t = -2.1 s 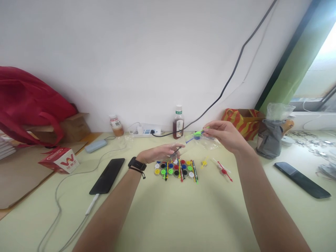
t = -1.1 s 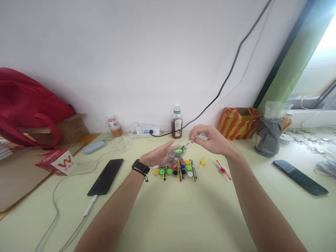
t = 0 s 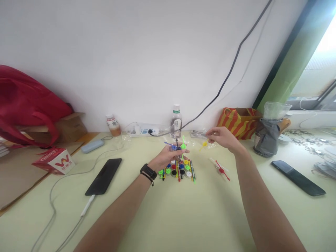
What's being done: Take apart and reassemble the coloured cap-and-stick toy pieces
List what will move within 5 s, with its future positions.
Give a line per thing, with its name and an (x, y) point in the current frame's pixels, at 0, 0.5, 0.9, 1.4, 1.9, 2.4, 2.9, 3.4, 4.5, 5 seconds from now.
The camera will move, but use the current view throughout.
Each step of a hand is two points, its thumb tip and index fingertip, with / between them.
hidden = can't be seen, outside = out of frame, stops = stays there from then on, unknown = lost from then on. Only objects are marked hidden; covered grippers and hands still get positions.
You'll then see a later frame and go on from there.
yellow cap-and-stick toy: (205, 144) (202, 145) (197, 162) (198, 162) (202, 132) (193, 126) (190, 133) (184, 148) (183, 152) (184, 153)
red and white cap-and-stick toys: (221, 170) (221, 170) (221, 170) (221, 170) (221, 170) (221, 170) (221, 170) (221, 170) (213, 163) (197, 130)
left hand: (185, 150)/(185, 146) (187, 156)/(185, 150) (185, 156)/(184, 148) (185, 158)/(183, 149) (184, 158)/(182, 151) (189, 159)/(187, 152) (189, 158)/(186, 149) (188, 155)/(186, 144) (187, 160)/(185, 152) (187, 160)/(185, 153)
right hand: (208, 138)/(206, 137) (214, 117)/(213, 117) (200, 153)/(201, 153) (199, 161)/(199, 159) (203, 128)/(206, 128) (195, 122)/(195, 122) (195, 130)/(193, 131) (193, 130)/(192, 131) (214, 159)/(215, 157) (208, 124)/(210, 126)

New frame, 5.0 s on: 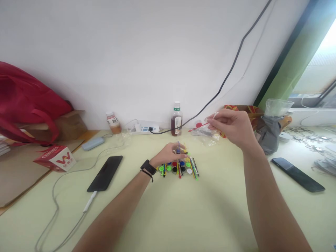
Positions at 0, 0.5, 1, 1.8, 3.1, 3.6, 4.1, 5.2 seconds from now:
red and white cap-and-stick toys: (200, 126) (180, 142) (183, 139) (183, 145) stops
left hand: (188, 157)/(186, 150) (190, 156)/(187, 154) (190, 156)/(185, 152) (191, 155)/(187, 151) (192, 156)/(187, 151) (190, 155)/(188, 147) (189, 153)/(186, 146) (190, 153)/(187, 143)
right hand: (210, 121)/(212, 123) (184, 137)/(189, 143) (187, 134)/(193, 140) (187, 130)/(190, 136) (188, 131)/(185, 134) (201, 125)/(194, 124) (201, 122)/(201, 123) (188, 128)/(187, 131)

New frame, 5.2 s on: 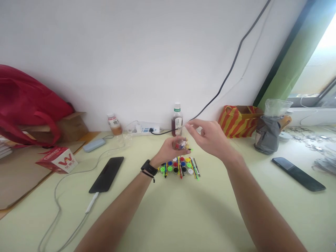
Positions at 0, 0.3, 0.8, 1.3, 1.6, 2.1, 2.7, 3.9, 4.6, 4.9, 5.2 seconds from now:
clear plastic bag: (182, 146) (185, 145) (187, 165) (184, 191) (181, 189) (182, 185) (181, 198) (178, 185) stops
green and blue cap-and-stick toys: hidden (191, 148) (191, 169) (183, 189) (179, 201) (183, 193) (183, 207) (180, 195) (180, 191) stops
yellow cap-and-stick toy: hidden hidden hidden hidden (185, 196) (188, 191) (189, 200) (185, 189) (186, 186) stops
red and white cap-and-stick toys: (182, 145) (183, 143) (183, 163) (178, 180) (174, 191) (177, 186) (175, 201) (172, 190) (172, 186) stops
left hand: (191, 153)/(188, 144) (191, 157)/(192, 143) (187, 173)/(187, 152) (191, 202)/(195, 184) (189, 184)/(183, 182) (178, 169)/(180, 170) (179, 184)/(175, 184) (172, 166)/(171, 165) stops
right hand: (189, 129)/(187, 132) (198, 132)/(197, 135) (195, 156)/(195, 160) (205, 161)/(196, 152) (197, 167)/(186, 164) (185, 171)/(187, 172) (181, 181)/(184, 179) (190, 164)/(187, 170) (190, 165)/(187, 165) (187, 166)/(186, 166) (186, 167)/(188, 167)

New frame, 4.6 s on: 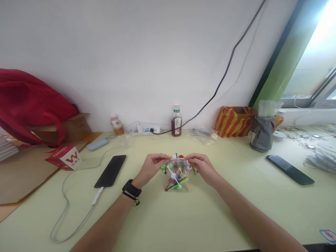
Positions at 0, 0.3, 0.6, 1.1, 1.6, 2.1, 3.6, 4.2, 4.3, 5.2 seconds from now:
left hand: (170, 161)/(171, 160) (172, 163)/(171, 159) (172, 162)/(171, 161) (176, 164)/(176, 162) (174, 164)/(174, 161) (169, 159)/(171, 158) (172, 163)/(172, 160) (171, 163)/(172, 158) (172, 162)/(172, 158) (175, 165)/(175, 166)
right hand: (188, 160)/(186, 160) (186, 161)/(185, 162) (185, 162)/(186, 162) (183, 162)/(183, 164) (183, 164)/(182, 162) (188, 160)/(185, 161) (184, 162)/(182, 161) (185, 162)/(183, 158) (185, 161)/(183, 159) (181, 168)/(180, 169)

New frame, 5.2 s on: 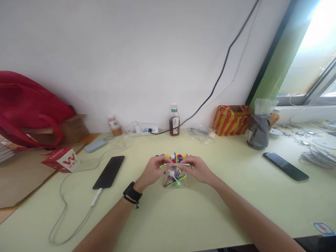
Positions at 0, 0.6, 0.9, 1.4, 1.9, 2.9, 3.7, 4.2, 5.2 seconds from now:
clear plastic bag: (176, 176) (182, 186) (192, 194) (218, 134) (215, 145) (220, 147) stops
green and blue cap-and-stick toys: (178, 181) (184, 192) (196, 198) (218, 137) hidden hidden hidden hidden hidden
yellow cap-and-stick toy: (184, 179) (189, 189) (201, 196) hidden hidden hidden hidden hidden hidden
red and white cap-and-stick toys: (170, 177) (176, 186) (186, 194) hidden hidden hidden hidden hidden hidden
white toy cap: hidden hidden (188, 167) (188, 167) (188, 167) (183, 169) (176, 163) (177, 164) (181, 166)
white toy stick: hidden hidden hidden (191, 160) (191, 160) (194, 155) (188, 154) (180, 164) (184, 173)
left hand: (173, 164)/(173, 165) (179, 172)/(179, 176) (184, 181)/(178, 183) (182, 172)/(180, 181) (181, 173)/(184, 168) (183, 170)/(187, 169) (179, 167)/(178, 161) (181, 169)/(179, 162) (182, 172)/(181, 172)
right hand: (179, 167)/(178, 168) (185, 174)/(188, 177) (194, 180)/(196, 182) (225, 135)/(223, 136) (212, 149)/(213, 150) (196, 151)/(196, 153) (186, 155)/(188, 159) (181, 165)/(182, 166) (183, 163)/(181, 156)

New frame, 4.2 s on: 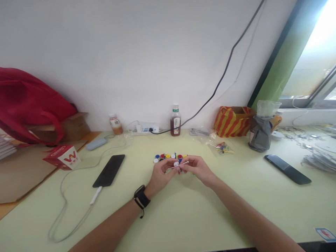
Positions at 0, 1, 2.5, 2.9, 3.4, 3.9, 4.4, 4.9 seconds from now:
white toy stick: (180, 165) (184, 174) (179, 166) (178, 165) (178, 165) (178, 165) (179, 168) (179, 168)
left hand: (180, 169)/(179, 162) (182, 173)/(181, 172) (178, 166)/(176, 162) stops
right hand: (180, 166)/(182, 167) (183, 164)/(181, 156) (184, 162)/(183, 150) (183, 161)/(189, 170) (180, 166)/(179, 164) (189, 157)/(194, 172) (180, 166)/(177, 159) (188, 158)/(192, 172)

